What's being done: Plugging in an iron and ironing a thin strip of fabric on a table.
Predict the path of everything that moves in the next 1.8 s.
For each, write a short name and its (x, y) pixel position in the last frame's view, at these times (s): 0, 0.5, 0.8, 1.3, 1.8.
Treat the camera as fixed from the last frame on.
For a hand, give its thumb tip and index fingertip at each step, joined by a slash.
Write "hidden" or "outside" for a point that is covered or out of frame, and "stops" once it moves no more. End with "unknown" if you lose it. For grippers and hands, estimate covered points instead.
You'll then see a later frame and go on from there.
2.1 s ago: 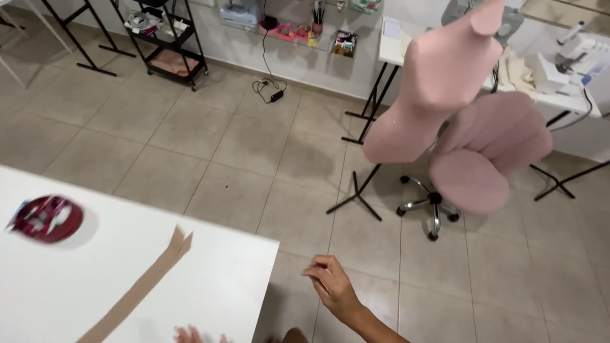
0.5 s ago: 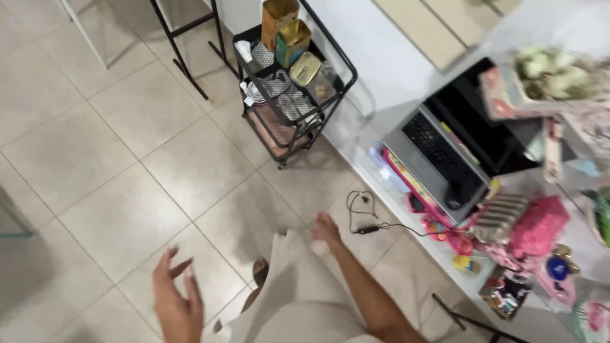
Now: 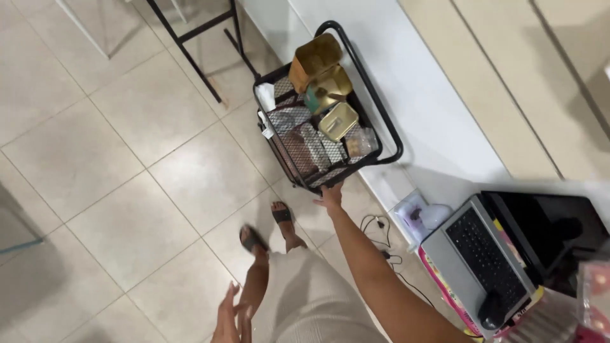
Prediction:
white and magenta iron: (286, 119) (286, 119) (286, 119) (291, 113) (267, 124)
left hand: (245, 311)/(233, 285) (233, 245)/(218, 218) (239, 237)/(228, 219) (200, 237)/(201, 240) (186, 199)/(188, 188)
right hand: (323, 186)/(342, 175) (343, 187)/(358, 173) (337, 225)/(340, 224) (275, 152)/(284, 152) (283, 144)/(300, 150)

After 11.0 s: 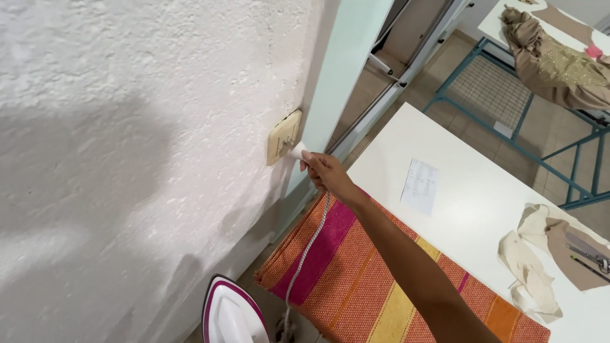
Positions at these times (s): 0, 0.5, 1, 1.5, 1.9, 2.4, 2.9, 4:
white and magenta iron: hidden hidden (274, 298) (444, 331) outside outside stops
right hand: (306, 152)/(302, 171) (299, 149)/(300, 168) (289, 143)/(296, 163) outside outside outside outside outside

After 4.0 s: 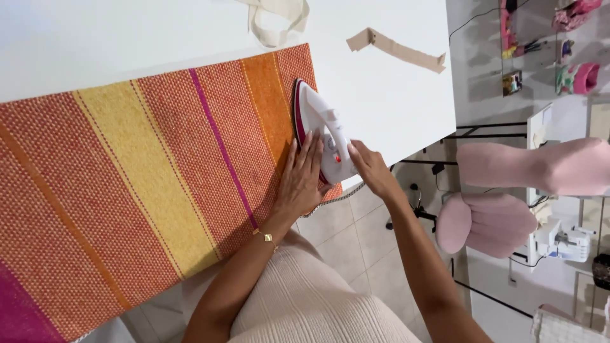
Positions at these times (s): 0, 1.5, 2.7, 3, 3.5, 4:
left hand: (334, 187)/(323, 140) (353, 189)/(361, 168) outside (293, 334)/outside outside (166, 274)/(167, 259)
right hand: (348, 146)/(340, 141) (370, 181)/(368, 183) (374, 187)/(381, 183) (294, 335)/(254, 284) (456, 223)/(446, 221) (329, 276)/(315, 233)

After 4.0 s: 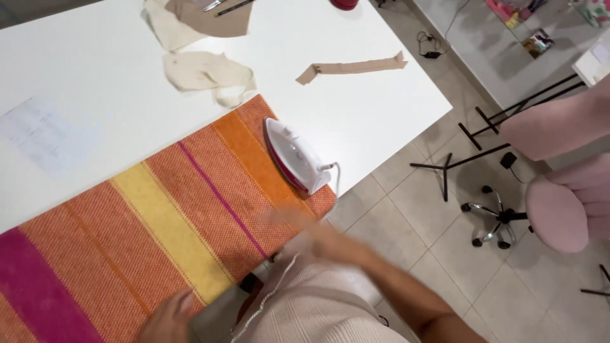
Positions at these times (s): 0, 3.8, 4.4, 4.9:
left hand: (187, 301)/(191, 291) (244, 105)/(248, 103) (306, 79)/(304, 76) (310, 75)/(309, 74)
right hand: (288, 253)/(264, 218) (303, 115)/(301, 113) (362, 87)/(362, 75) (334, 77)/(325, 73)

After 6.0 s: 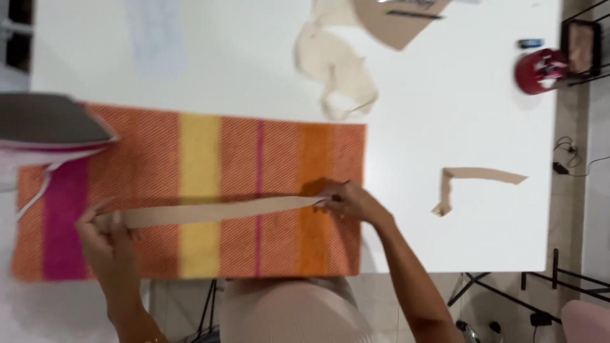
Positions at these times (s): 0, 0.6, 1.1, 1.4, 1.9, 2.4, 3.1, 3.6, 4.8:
white and magenta iron: (52, 129) (52, 129) (52, 129) (52, 129) (59, 124) (45, 200) (340, 229) (341, 213) (342, 237)
thin tan fabric strip: (214, 212) (164, 218) (197, 211) (179, 211) (178, 215) (178, 215) (178, 215) (215, 207) (167, 199)
left hand: (117, 216)/(115, 205) (70, 238)/(63, 225) (112, 233)/(102, 225) (117, 238)/(110, 231) (29, 163)/outside outside (169, 301)/(173, 304) (150, 220)/(126, 221) (334, 193)/(344, 169)
right hand: (318, 205)/(314, 204) (284, 195)/(289, 192) (313, 188)/(318, 181) (232, 207)/(227, 204) (97, 224)/(88, 203) (21, 254)/(27, 209) (338, 252)/(338, 261) (351, 229)/(347, 216) (358, 250)/(364, 239)

